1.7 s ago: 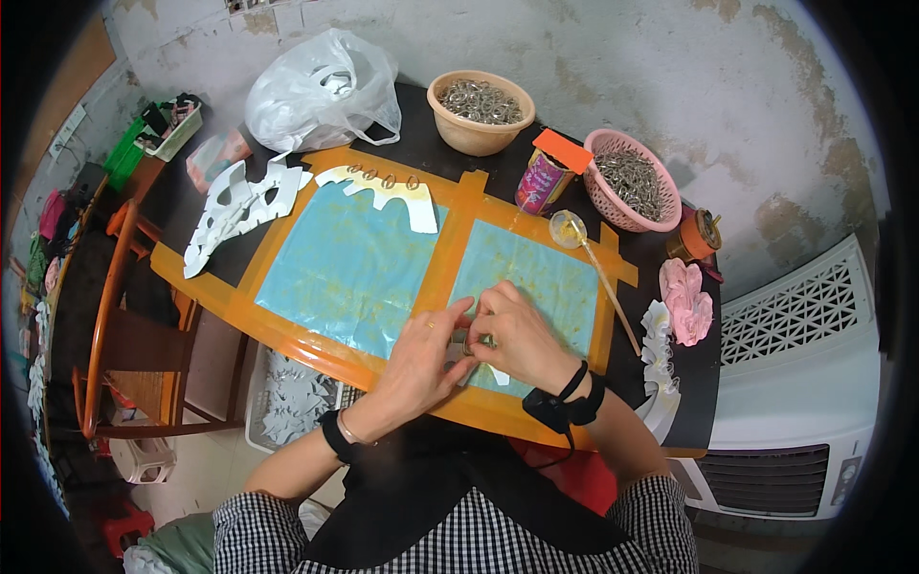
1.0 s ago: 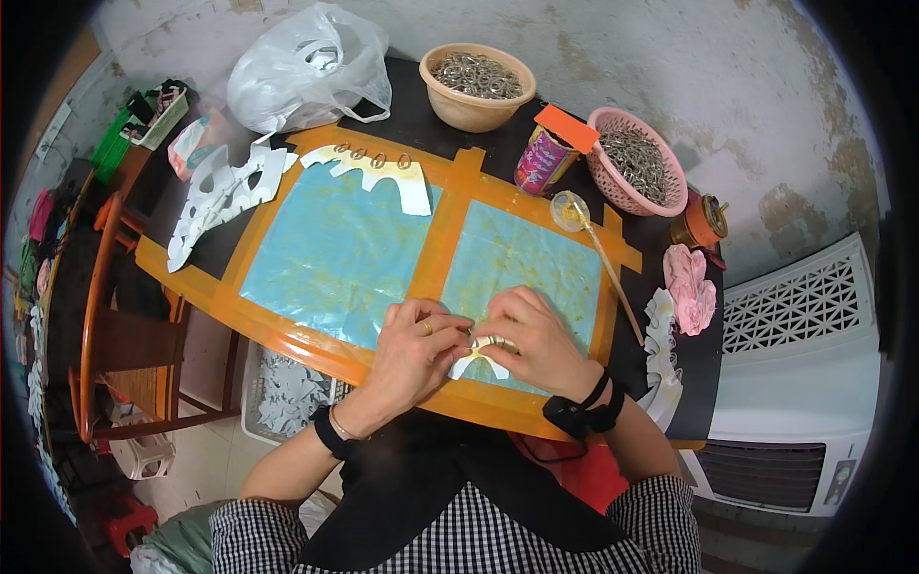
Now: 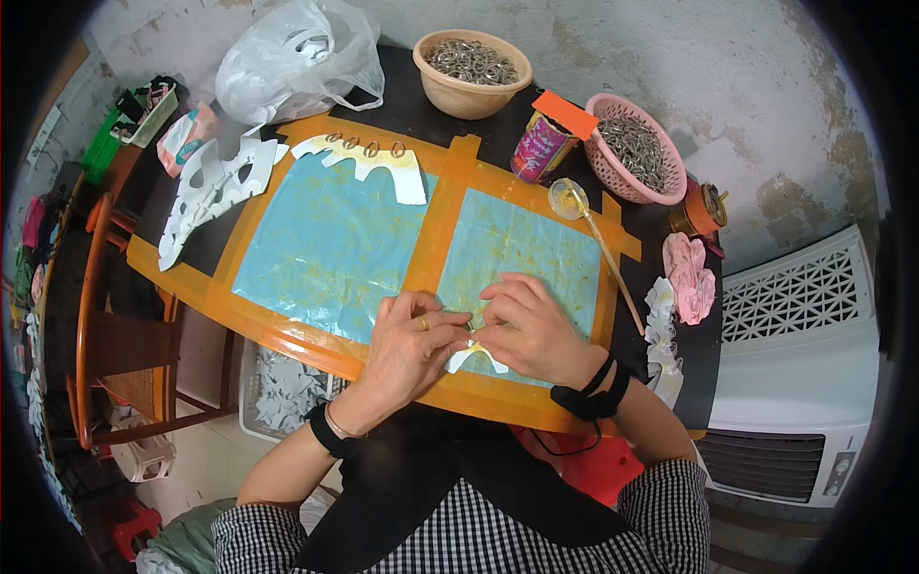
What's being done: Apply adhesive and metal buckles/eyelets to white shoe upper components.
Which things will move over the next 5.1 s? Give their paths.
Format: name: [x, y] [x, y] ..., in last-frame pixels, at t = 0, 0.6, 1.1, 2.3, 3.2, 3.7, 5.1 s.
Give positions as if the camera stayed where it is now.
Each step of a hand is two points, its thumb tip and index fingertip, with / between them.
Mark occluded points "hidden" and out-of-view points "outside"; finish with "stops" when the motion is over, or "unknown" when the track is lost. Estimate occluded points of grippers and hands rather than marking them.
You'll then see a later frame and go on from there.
left hand: [462, 347]/[463, 337] [464, 346]/[462, 336] [463, 346]/[461, 338] [459, 349]/[459, 338] [466, 382]/[472, 343] [462, 384]/[471, 345] [442, 355]/[456, 337]
right hand: [487, 345]/[483, 337] [486, 338]/[482, 332] [483, 337]/[487, 331] [494, 342]/[491, 337] [500, 347]/[484, 337] [498, 353]/[473, 327] [500, 367]/[479, 347]

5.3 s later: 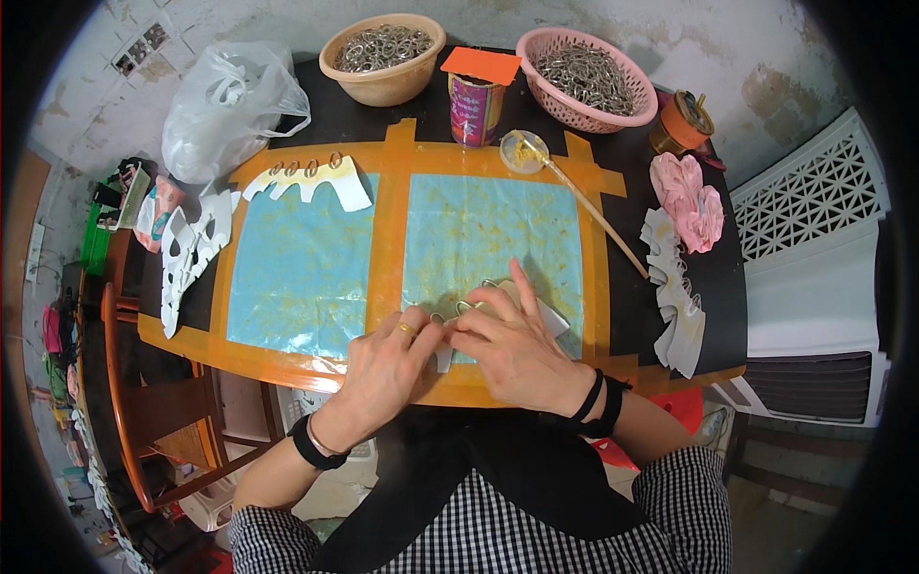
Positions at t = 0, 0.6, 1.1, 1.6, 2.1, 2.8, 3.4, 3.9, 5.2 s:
left hand: [424, 359]/[438, 332] [426, 335]/[436, 324] [425, 355]/[438, 333] [426, 344]/[432, 328] [419, 353]/[432, 331] [421, 363]/[421, 342] [418, 376]/[428, 340] [414, 362]/[426, 320] [423, 356]/[434, 337]
right hand: [483, 352]/[455, 336] [484, 354]/[451, 340] [481, 360]/[451, 340] [482, 359]/[445, 333] [486, 353]/[452, 328] [486, 353]/[456, 334] [482, 358]/[445, 337] [476, 362]/[444, 339] [463, 341]/[465, 337]

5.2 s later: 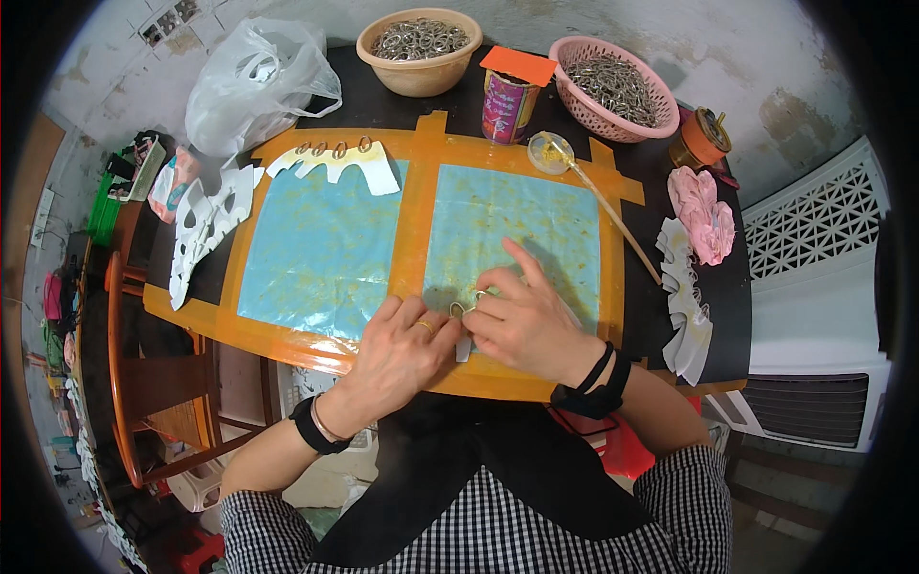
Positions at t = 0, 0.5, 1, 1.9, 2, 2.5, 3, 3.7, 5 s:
left hand: [437, 345]/[451, 326] [448, 342]/[454, 322] [452, 332]/[455, 318] [452, 333]/[453, 324] [450, 334]/[451, 327] [440, 351]/[454, 332] [473, 392]/[450, 343] [474, 398]/[459, 348] [471, 362]/[435, 309]
right hand: [479, 332]/[482, 328] [474, 330]/[479, 329] [474, 331]/[477, 322] [477, 332]/[476, 325] [478, 332]/[477, 328] [485, 342]/[484, 340] [484, 373]/[486, 341] [484, 377]/[482, 343] [478, 315]/[481, 295]

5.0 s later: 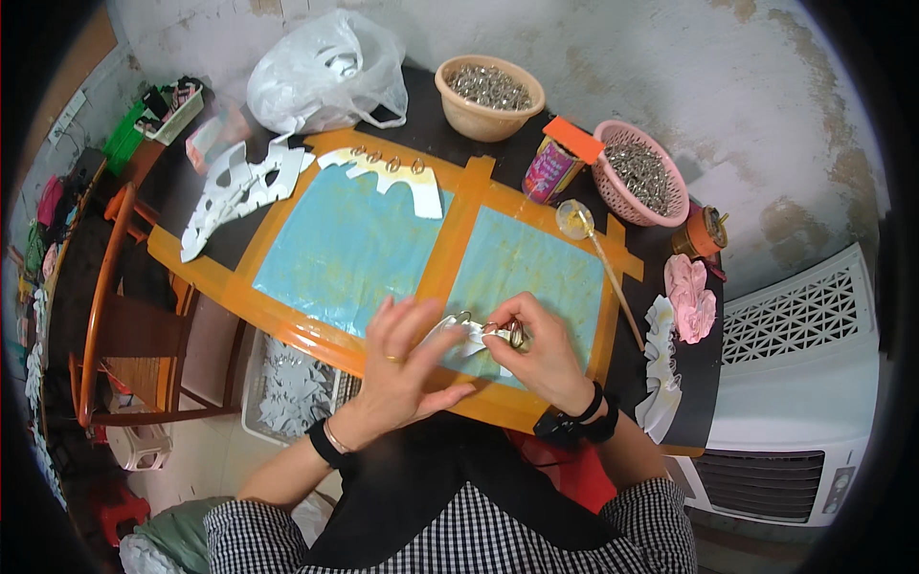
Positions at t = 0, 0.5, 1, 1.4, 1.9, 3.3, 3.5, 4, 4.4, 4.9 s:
white shoe upper piece with metal rings: [478, 339] [460, 333] [472, 340] [467, 331] [464, 326] [441, 321] [455, 308] [465, 313] [458, 310] [447, 313]
left hand: [471, 386]/[455, 330] [459, 330]/[468, 319] [467, 313]/[483, 322] [464, 316]/[450, 319] [461, 318]/[463, 313] [419, 302]/[449, 318] [410, 295]/[452, 309] [451, 336]/[453, 315] [458, 335]/[453, 310] [457, 328]/[444, 304]
right hand: [486, 345]/[494, 328] [476, 349]/[493, 332] [477, 351]/[490, 333] [490, 318]/[485, 310] [475, 302]/[474, 313] [459, 344]/[461, 348] [472, 328]/[475, 336] [477, 324]/[486, 328] [470, 330]/[480, 332] [472, 331]/[473, 319]

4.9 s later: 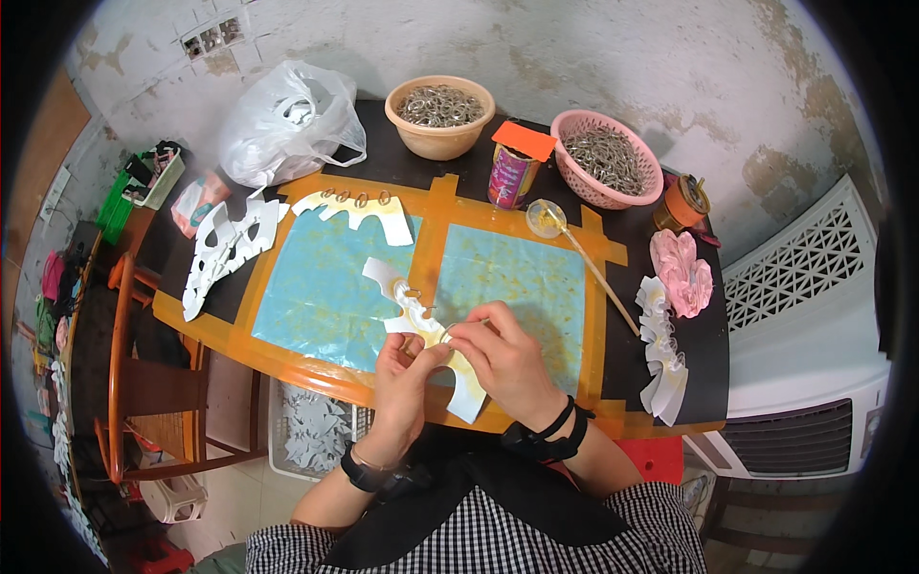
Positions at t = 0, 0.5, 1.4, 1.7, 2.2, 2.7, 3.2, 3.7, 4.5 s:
white shoe upper piece with metal rings: [429, 333] [449, 347] [457, 370] [461, 372] [468, 370] [470, 373] [470, 375] [469, 374] [469, 366]
left hand: [442, 346]/[426, 325] [456, 356]/[431, 347] [463, 377]/[460, 347] [464, 380]/[466, 371] [464, 377]/[465, 371] [466, 378]/[465, 372] [465, 381]/[465, 374] [461, 384]/[465, 374] [468, 394]/[475, 371]
right hand: [455, 347]/[453, 335] [460, 350]/[462, 344] [475, 370]/[477, 364] [485, 381]/[476, 373] [487, 368]/[482, 365] [499, 377]/[492, 367] [503, 377]/[497, 368] [500, 379]/[493, 369] [503, 368]/[487, 358]

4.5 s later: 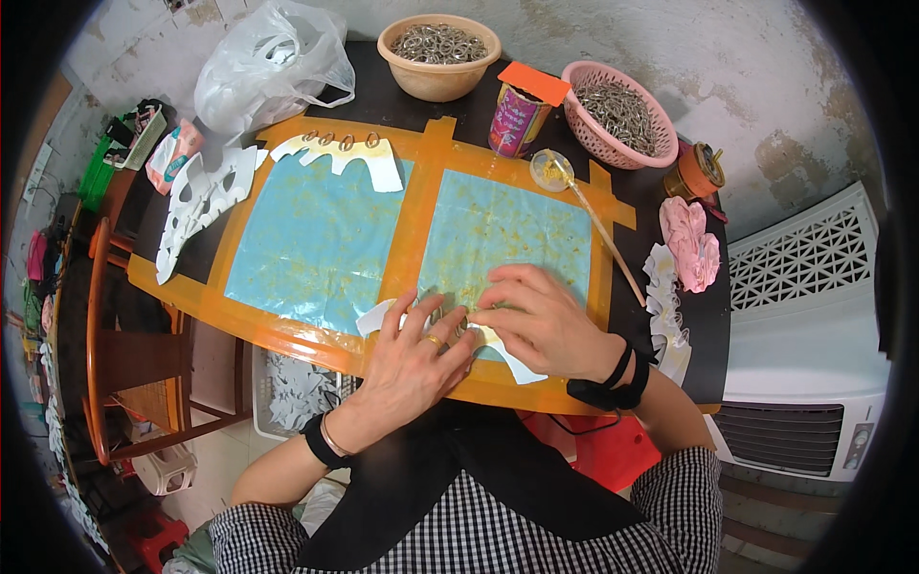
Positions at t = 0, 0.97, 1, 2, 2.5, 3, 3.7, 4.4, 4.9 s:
left hand: [461, 359]/[469, 334] [452, 331]/[458, 321] [451, 330]/[457, 320] [452, 333]/[459, 321] [446, 351]/[454, 322] [441, 334]/[451, 315] [430, 354]/[445, 335] [439, 342]/[450, 327] [440, 337]/[450, 326]
right hand: [500, 332]/[483, 321] [500, 338]/[485, 328] [499, 337]/[485, 327] [468, 339]/[468, 335] [475, 336]/[476, 330] [469, 349]/[469, 340] [469, 355]/[467, 338] [473, 365]/[464, 333] [476, 366]/[462, 334]

